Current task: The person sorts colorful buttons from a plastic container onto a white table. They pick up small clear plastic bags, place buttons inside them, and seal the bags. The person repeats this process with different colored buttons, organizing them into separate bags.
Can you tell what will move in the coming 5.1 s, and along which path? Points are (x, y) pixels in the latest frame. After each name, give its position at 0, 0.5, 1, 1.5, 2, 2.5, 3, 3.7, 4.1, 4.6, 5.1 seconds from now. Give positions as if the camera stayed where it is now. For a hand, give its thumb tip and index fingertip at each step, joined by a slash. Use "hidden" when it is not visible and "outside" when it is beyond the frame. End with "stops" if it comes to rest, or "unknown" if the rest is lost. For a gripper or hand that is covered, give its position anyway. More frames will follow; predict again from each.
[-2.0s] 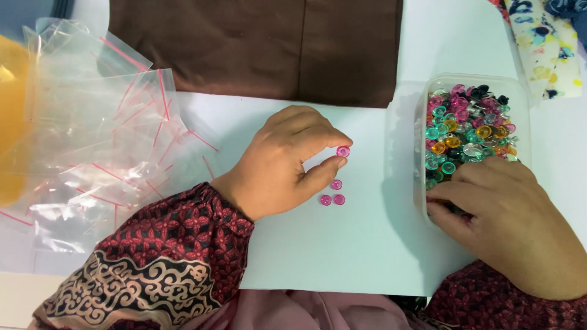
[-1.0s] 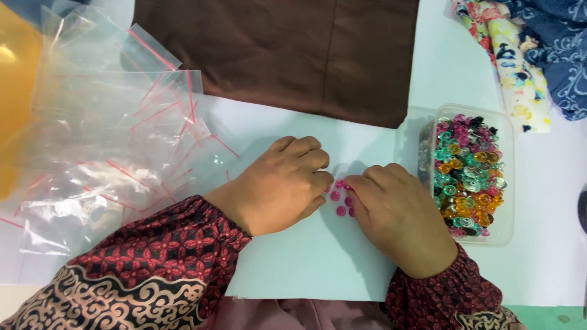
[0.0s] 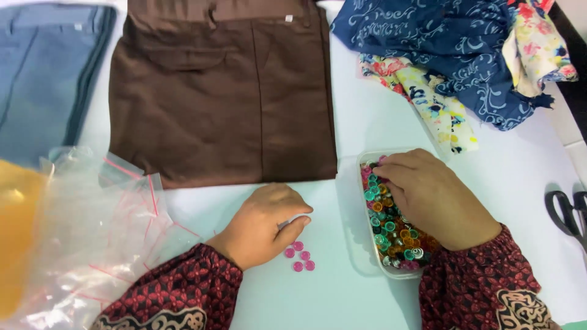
pink button: hidden hidden (283, 241) hidden hidden hidden (307, 240) stops
pink button: hidden hidden hidden hidden hidden hidden hidden hidden hidden (308, 248) (272, 268)
left hand: (307, 216)/(309, 215) (304, 215)/(310, 214) (281, 221)/(291, 223) (279, 237)/(288, 234) (266, 231)/(264, 236) (270, 243)/(278, 235) (274, 240)/(276, 225) (275, 240)/(277, 225) (275, 238)/(275, 225) (264, 227)/(275, 225) (267, 231)/(271, 230)
right hand: (389, 182)/(374, 172) (388, 178)/(384, 172) (294, 256)/(277, 250) (296, 246)/(280, 235) (310, 240)/(289, 228) (309, 246)/(278, 232) (385, 181)/(379, 171) (393, 175)/(392, 167) (405, 172)/(402, 168) (309, 255)/(304, 255) (282, 275)/(272, 274)

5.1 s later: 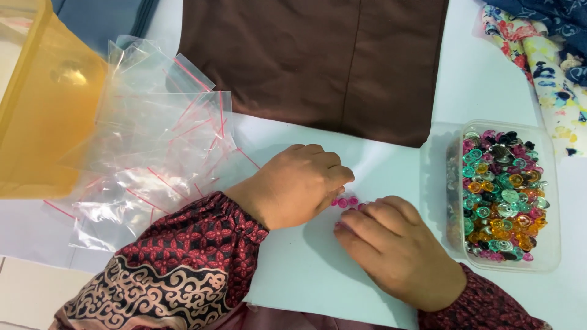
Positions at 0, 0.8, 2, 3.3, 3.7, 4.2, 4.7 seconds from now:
small clear zip bag: hidden hidden hidden (256, 225) (343, 159) (341, 155) (350, 162)
left hand: (334, 186)/(339, 186) (331, 189)/(342, 186) (336, 185)/(342, 184) (253, 242)/(248, 224) (344, 161)/(338, 161) (334, 157)/(329, 160) (340, 155)/(337, 157)
right hand: (355, 235)/(340, 231) (371, 244)/(370, 207) (372, 230)/(363, 207) (272, 216)/(277, 227) (363, 163)/(350, 158) (368, 171)/(365, 148) (361, 171)/(356, 169)

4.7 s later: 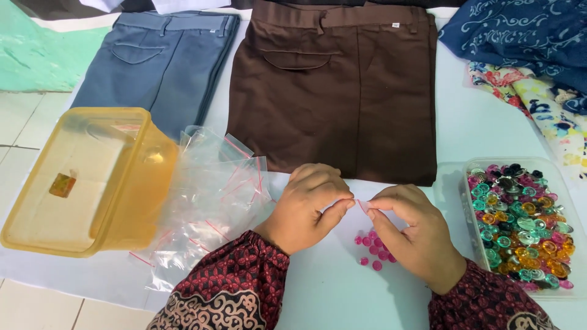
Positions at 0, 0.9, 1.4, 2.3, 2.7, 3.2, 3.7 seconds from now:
small clear zip bag: (361, 204) (375, 182) (355, 184) (354, 194) (360, 195) (360, 195) (365, 208)
left hand: (350, 200)/(349, 201) (360, 217)/(358, 209) (348, 211)/(352, 194) (354, 229)/(379, 224) (342, 194)/(329, 151) (348, 197)/(331, 155) (383, 223)/(383, 198)
right hand: (372, 212)/(368, 210) (365, 216)/(366, 217) (372, 214)/(367, 215) (377, 214)/(373, 208) (382, 215)/(381, 210) (388, 211)/(385, 201) (379, 219)/(378, 213)

